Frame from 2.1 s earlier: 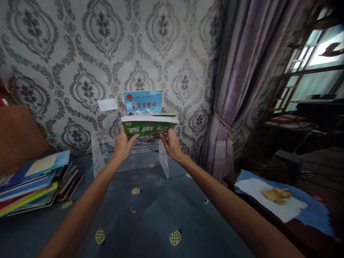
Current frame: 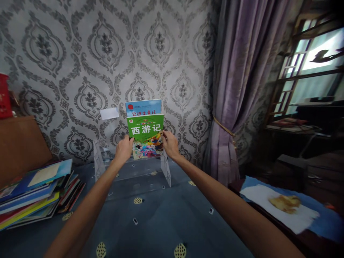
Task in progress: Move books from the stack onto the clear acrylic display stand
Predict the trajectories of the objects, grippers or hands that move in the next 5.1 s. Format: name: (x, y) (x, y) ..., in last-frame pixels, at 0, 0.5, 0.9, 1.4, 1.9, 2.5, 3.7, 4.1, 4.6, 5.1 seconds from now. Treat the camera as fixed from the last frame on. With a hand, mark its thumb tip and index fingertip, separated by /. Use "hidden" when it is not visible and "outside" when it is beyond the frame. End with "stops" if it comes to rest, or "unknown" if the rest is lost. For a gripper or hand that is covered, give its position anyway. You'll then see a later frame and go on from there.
left hand: (132, 138)/(130, 140) (132, 139)/(130, 141) (132, 140)/(130, 142) (130, 138)/(130, 143) (130, 138)/(130, 142) (130, 139)/(131, 143) (115, 174)/(116, 169) (75, 175)/(75, 169) (61, 178)/(61, 171) (53, 185)/(58, 180)
right hand: (163, 136)/(159, 133) (162, 135)/(158, 132) (162, 135)/(159, 133) (162, 133)/(159, 134) (162, 132)/(162, 136) (163, 133)/(162, 134) (126, 215)/(136, 224) (118, 231)/(131, 240) stops

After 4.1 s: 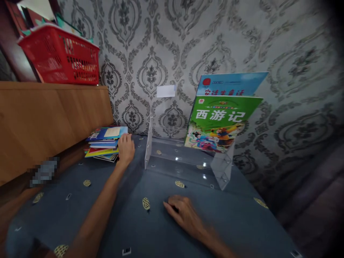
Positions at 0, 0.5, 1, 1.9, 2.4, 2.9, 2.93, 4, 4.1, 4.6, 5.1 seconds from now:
blue book with cream panel and barcode: (109, 133) (109, 134) (108, 135) (109, 139) (109, 145) (110, 152) (111, 153) (114, 179) (114, 180) (133, 196) (155, 212)
left hand: (133, 141)/(133, 136) (123, 139)/(123, 134) (119, 142)/(121, 140) (115, 148)/(119, 138) (114, 159)/(119, 147) (116, 165)/(119, 154) (116, 166)/(120, 155) (118, 194)/(125, 182) (118, 194)/(125, 182) (140, 220)/(147, 201) (171, 257)/(173, 220)
right hand: (165, 201)/(175, 214) (165, 201)/(175, 215) (164, 201)/(174, 215) (165, 201)/(174, 216) (168, 199)/(177, 213) (187, 194)/(196, 210) (188, 194)/(198, 210) (191, 195)/(200, 211) (191, 195)/(200, 211) (190, 195)/(198, 210) (184, 206)/(180, 198)

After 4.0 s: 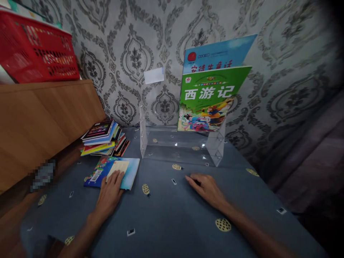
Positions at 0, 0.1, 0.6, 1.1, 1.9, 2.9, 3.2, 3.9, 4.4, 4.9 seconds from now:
blue book with cream panel and barcode: (113, 173) (113, 173) (133, 185) (154, 196) (178, 192) (181, 192) (180, 192) (182, 192) (182, 193) (176, 190)
left hand: (119, 185)/(124, 173) (119, 185)/(124, 173) (142, 205)/(146, 187) (171, 230)/(171, 200) (156, 187)/(154, 179) (164, 181)/(166, 170) (164, 181)/(163, 170) (181, 224)/(183, 196) (164, 185)/(168, 177) (148, 167)/(153, 166)
right hand: (186, 175)/(196, 188) (186, 175)/(196, 188) (186, 175)/(194, 188) (180, 186)/(176, 180) (194, 173)/(189, 173) (183, 189)/(182, 174) (191, 186)/(190, 173) (192, 186)/(189, 174) (192, 188)/(188, 177) (162, 212)/(155, 202)

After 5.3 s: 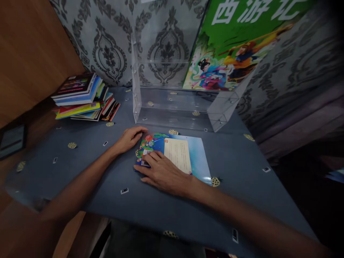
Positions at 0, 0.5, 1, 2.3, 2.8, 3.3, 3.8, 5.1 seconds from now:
blue book with cream panel and barcode: (172, 158) (173, 158) (173, 157) (172, 155) (170, 151) (171, 153) stops
left hand: (143, 134)/(149, 132) (136, 156)/(148, 152) (132, 158)/(146, 155) (141, 134)/(148, 130) (139, 142)/(149, 139) (141, 135)/(147, 132) (145, 133)/(146, 135) (145, 134)/(149, 133)
right hand: (140, 180)/(134, 167) (142, 176)/(133, 168) (142, 175)/(132, 168) (146, 166)/(138, 155) (158, 148)/(149, 142) (157, 148)/(148, 141) (157, 148)/(148, 142) (157, 148)/(151, 130)

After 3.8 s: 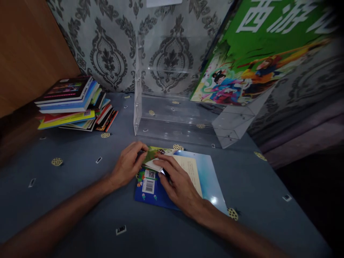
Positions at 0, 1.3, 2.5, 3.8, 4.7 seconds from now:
left hand: (146, 151)/(148, 153) (148, 153)/(151, 151) (152, 167)/(158, 163) (150, 147)/(150, 146) (150, 144)/(147, 150)
right hand: (161, 171)/(151, 163) (162, 171)/(156, 151) (166, 170)/(161, 150) (165, 170)/(157, 155) (160, 174)/(148, 168)

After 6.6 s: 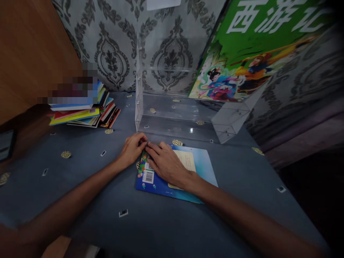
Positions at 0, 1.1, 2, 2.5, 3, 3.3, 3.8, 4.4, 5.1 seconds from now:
left hand: (145, 142)/(146, 144) (136, 143)/(147, 142) (140, 190)/(147, 163) (137, 195)/(149, 180) (145, 170)/(151, 158) (148, 156)/(153, 148) (147, 154)/(152, 147) (144, 150)/(147, 142) (144, 151)/(149, 145)
right hand: (146, 158)/(143, 150) (144, 154)/(144, 148) (147, 147)/(141, 146) (147, 148)/(142, 145) (148, 147)/(142, 145) (151, 145)/(142, 139) (153, 144)/(143, 134) (152, 145)/(142, 135) (152, 152)/(145, 145)

